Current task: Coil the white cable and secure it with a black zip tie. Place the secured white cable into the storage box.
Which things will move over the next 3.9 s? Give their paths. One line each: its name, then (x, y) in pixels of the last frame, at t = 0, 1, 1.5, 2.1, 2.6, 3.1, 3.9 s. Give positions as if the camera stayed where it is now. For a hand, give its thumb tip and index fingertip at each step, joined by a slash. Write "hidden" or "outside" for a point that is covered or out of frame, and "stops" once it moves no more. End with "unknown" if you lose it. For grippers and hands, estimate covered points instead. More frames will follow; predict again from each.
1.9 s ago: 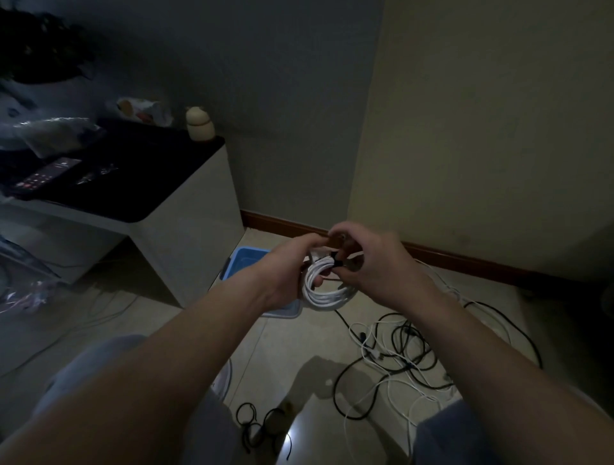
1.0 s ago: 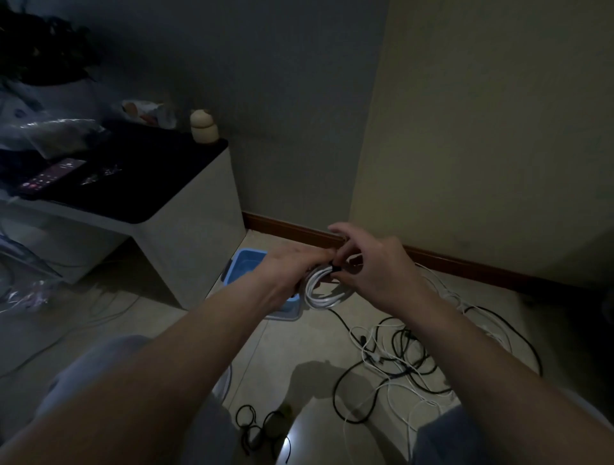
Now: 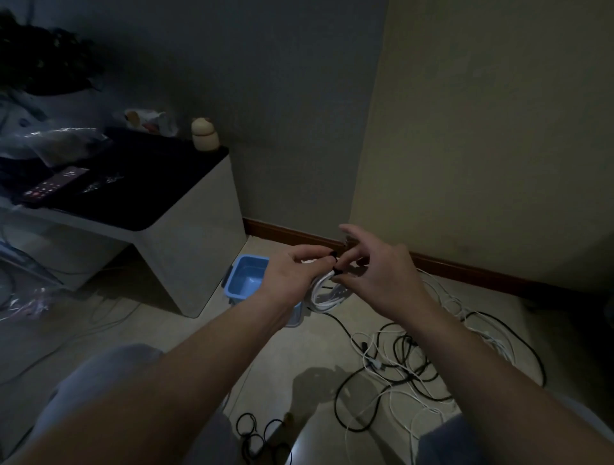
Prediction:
coiled white cable with black tie: (327, 290) (319, 288) (293, 265) (278, 258) (264, 269) (252, 276) (257, 277)
left hand: (333, 258)/(332, 251) (328, 268)/(315, 260) (284, 241)/(292, 239) (272, 256)/(273, 240) (259, 266)/(258, 258) (247, 272)/(242, 268) (243, 282)/(244, 281)
right hand: (330, 276)/(337, 222) (316, 296)/(311, 246) (290, 257)/(296, 255) (277, 243)/(280, 238) (271, 252)/(266, 254) (261, 273)/(261, 267) (261, 282)/(257, 282)

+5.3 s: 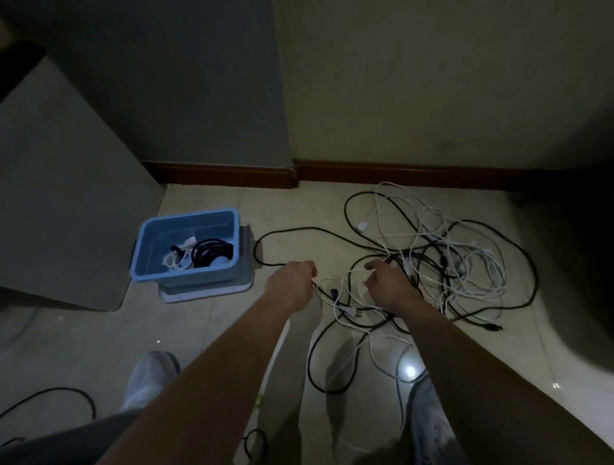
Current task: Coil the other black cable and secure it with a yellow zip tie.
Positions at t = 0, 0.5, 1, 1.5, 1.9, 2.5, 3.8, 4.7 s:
long black cable: (427, 267) (427, 267) (427, 267) (427, 267) (439, 303) (412, 301) (284, 137) (260, 141)
left hand: (305, 281)/(311, 273) (309, 301)/(317, 273) (330, 283)/(327, 275) (372, 267)/(370, 286) (381, 284)/(380, 290) (389, 275)/(388, 276) (194, 193)/(237, 159) (164, 83)/(134, 116)
right hand: (372, 280)/(367, 269) (332, 317)/(336, 295) (384, 274)/(390, 269) (358, 284)/(354, 298) (452, 301)/(474, 306) (409, 296)/(412, 308) (308, 164)/(312, 210) (249, 120)/(290, 190)

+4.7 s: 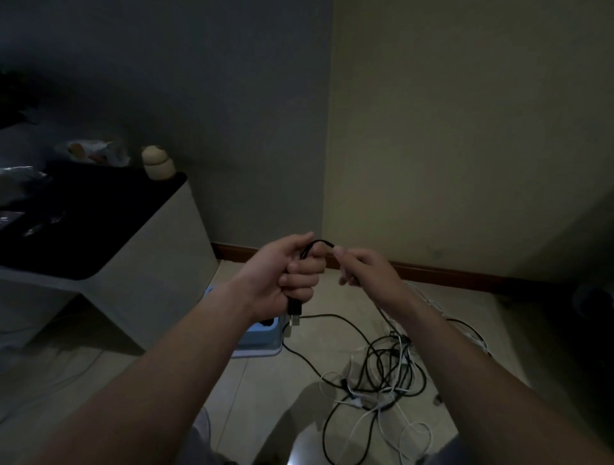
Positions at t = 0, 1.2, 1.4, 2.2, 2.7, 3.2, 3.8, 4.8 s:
long black cable: (315, 244) (260, 263) (262, 260) (303, 291) (316, 275) (270, 259) (286, 270) (315, 268)
left hand: (318, 238)/(318, 252) (250, 215)/(270, 211) (247, 216)/(268, 215) (317, 272)/(334, 294) (317, 257)/(326, 271) (269, 218)/(281, 218) (291, 239)/(304, 241) (315, 246)/(312, 263)
right hand: (334, 246)/(346, 276) (299, 304)/(291, 309) (306, 300)/(297, 304) (322, 275)/(312, 277) (328, 255)/(365, 271) (332, 287)/(333, 295) (314, 303)/(298, 294) (347, 259)/(351, 275)

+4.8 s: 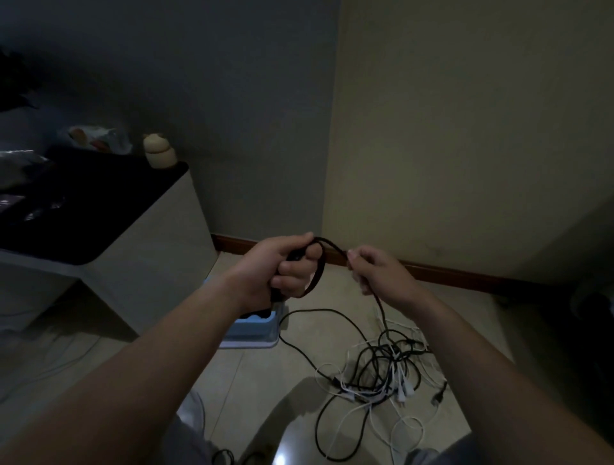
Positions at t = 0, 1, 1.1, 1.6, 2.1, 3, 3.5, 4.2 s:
long black cable: (313, 259) (241, 232) (245, 236) (303, 269) (325, 262) (249, 240) (302, 279) (325, 274)
left hand: (314, 238)/(311, 254) (227, 200)/(246, 197) (235, 201)/(254, 200) (310, 247)/(321, 271) (324, 235)/(319, 255) (243, 205)/(257, 206) (314, 250)/(319, 281) (330, 246)/(321, 262)
right hand: (346, 252)/(350, 269) (306, 295)/(290, 289) (304, 293)/(287, 288) (324, 263)/(319, 263) (348, 235)/(362, 262) (313, 298)/(294, 284) (327, 271)/(318, 265) (343, 245)/(348, 261)

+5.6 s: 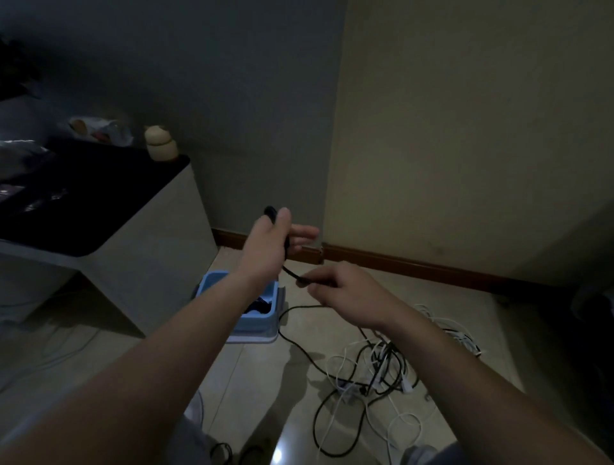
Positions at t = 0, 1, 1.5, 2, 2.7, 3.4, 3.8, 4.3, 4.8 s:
long black cable: (284, 240) (313, 263) (318, 264) (286, 236) (272, 231) (316, 271) (323, 265) (291, 240) (269, 232)
left hand: (283, 209)/(306, 230) (326, 279)/(305, 287) (332, 237)/(319, 263) (280, 200)/(285, 207) (273, 200)/(294, 227) (341, 248)/(332, 277) (327, 229)/(316, 260) (279, 213)/(289, 219) (260, 207)/(267, 209)
right hand: (310, 283)/(293, 283) (343, 258)/(343, 270) (346, 246)/(346, 269) (332, 273)/(330, 290) (314, 281)/(299, 285) (334, 254)/(361, 249) (350, 246)/(352, 269) (330, 277)/(330, 278) (321, 294)/(310, 302)

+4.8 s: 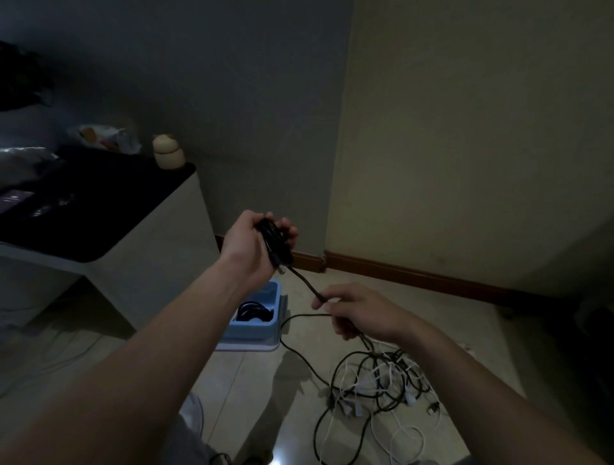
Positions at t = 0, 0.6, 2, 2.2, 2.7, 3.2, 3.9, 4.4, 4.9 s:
long black cable: (274, 242) (289, 233) (304, 249) (276, 240) (281, 247) (318, 291) (316, 280) (281, 251) (275, 250)
left hand: (266, 217)/(273, 219) (308, 235)/(312, 255) (296, 209)/(300, 230) (263, 201)/(271, 212) (284, 216)/(303, 244) (336, 249)/(343, 292) (340, 263)/(356, 269) (281, 209)/(300, 211) (290, 225)/(294, 223)
right hand: (325, 304)/(314, 311) (328, 284)/(317, 292) (349, 271)/(356, 301) (336, 315)/(337, 332) (312, 299)/(297, 296) (336, 267)/(349, 268) (347, 259)/(345, 274) (305, 319)/(300, 279) (316, 290)/(292, 276)

